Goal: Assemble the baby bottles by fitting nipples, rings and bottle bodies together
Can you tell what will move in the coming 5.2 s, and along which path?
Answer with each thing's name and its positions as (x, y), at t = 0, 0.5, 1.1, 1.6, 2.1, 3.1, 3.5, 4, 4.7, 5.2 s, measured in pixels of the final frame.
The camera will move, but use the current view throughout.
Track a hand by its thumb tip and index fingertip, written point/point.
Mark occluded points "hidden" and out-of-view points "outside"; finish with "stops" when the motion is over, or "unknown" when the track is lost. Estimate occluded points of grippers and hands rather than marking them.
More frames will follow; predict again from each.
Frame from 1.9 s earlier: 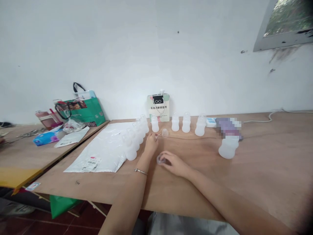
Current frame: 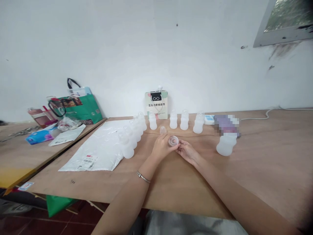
white screw ring: (173, 141) (176, 142) (174, 144) (172, 144) (173, 140) (172, 139) (173, 137) (178, 134) (175, 137) (176, 136)
clear silicone nipple: (173, 140) (176, 141) (174, 142) (172, 143) (172, 139) (168, 137) (169, 134) (175, 130) (171, 134) (172, 132)
frosted baby bottle body: (226, 145) (226, 145) (226, 145) (226, 145) (216, 143) (181, 146) (182, 144) (185, 143) (182, 146) (183, 145)
left hand: (178, 145)/(175, 139) (179, 145)/(176, 141) (175, 148)/(175, 140) (175, 146)/(174, 142) (174, 142)/(173, 138) (174, 139)/(174, 139) (175, 140)/(176, 132) (170, 135)/(170, 130) (174, 138)/(173, 134) (175, 138)/(174, 141)
right hand: (175, 145)/(175, 140) (175, 146)/(175, 142) (177, 141)/(178, 138) (210, 135)/(216, 128) (204, 143)/(211, 138) (180, 150)/(179, 139) (179, 149)/(178, 138) (181, 145)/(182, 136) (179, 148)/(178, 139) (180, 148)/(179, 138)

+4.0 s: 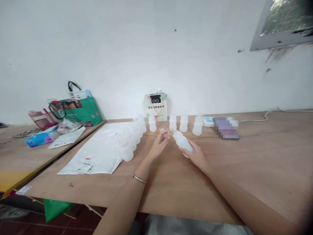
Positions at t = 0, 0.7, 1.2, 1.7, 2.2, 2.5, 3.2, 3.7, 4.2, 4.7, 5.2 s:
white screw ring: (178, 136) (174, 139) (175, 139) (172, 140) (172, 141) (171, 139) (178, 139) (177, 139) (177, 139) (178, 140) (180, 140)
clear silicone nipple: (174, 132) (170, 136) (171, 134) (169, 136) (169, 136) (169, 134) (178, 135) (177, 135) hidden hidden hidden
frosted baby bottle body: (184, 145) (182, 148) (183, 148) (180, 148) (180, 154) (177, 153) (179, 149) (178, 149) (178, 149) (179, 150) (181, 152)
clear dome bottle cap: (162, 132) (162, 132) (162, 132) (162, 132) (162, 132) (162, 132) (162, 133) (162, 124) (179, 135) (179, 137) (180, 138)
left hand: (169, 137)/(169, 133) (173, 140)/(172, 136) (174, 140)/(174, 143) (176, 140)/(177, 142) (174, 139)/(180, 139) (173, 138)/(178, 136) (166, 134)/(159, 126) (165, 127)/(161, 120) (183, 146)/(182, 130) (185, 147)/(182, 130) (179, 140)/(175, 128)
right hand: (180, 147)/(181, 138) (178, 150)/(178, 141) (179, 150)/(178, 140) (177, 152)/(178, 142) (178, 151)/(178, 150) (176, 152)/(175, 148) (174, 152)/(178, 142) (174, 152)/(177, 141) (175, 152)/(176, 141) (175, 152)/(176, 144) (180, 143)/(178, 140)

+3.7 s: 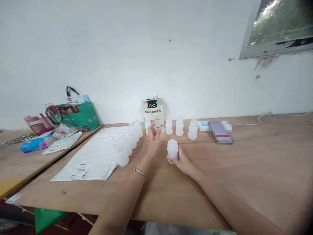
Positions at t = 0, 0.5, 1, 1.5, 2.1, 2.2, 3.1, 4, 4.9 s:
clear dome bottle cap: (157, 129) (172, 140) (173, 142) (174, 143) (171, 139) (171, 139) (173, 139) (186, 136) hidden
left hand: (160, 132)/(157, 124) (177, 150)/(176, 135) (179, 152)/(175, 135) (173, 145)/(169, 133) (162, 139)/(170, 139) (166, 144)/(170, 142) (179, 159)/(176, 147) (177, 159)/(175, 150) (175, 158)/(171, 144)
right hand: (169, 156)/(172, 146) (170, 157)/(172, 146) (170, 156)/(171, 148) (174, 148)/(172, 144) (168, 154)/(173, 141) (170, 158)/(174, 142) (169, 144)/(170, 137) (184, 134)/(185, 134) (167, 143)/(170, 142)

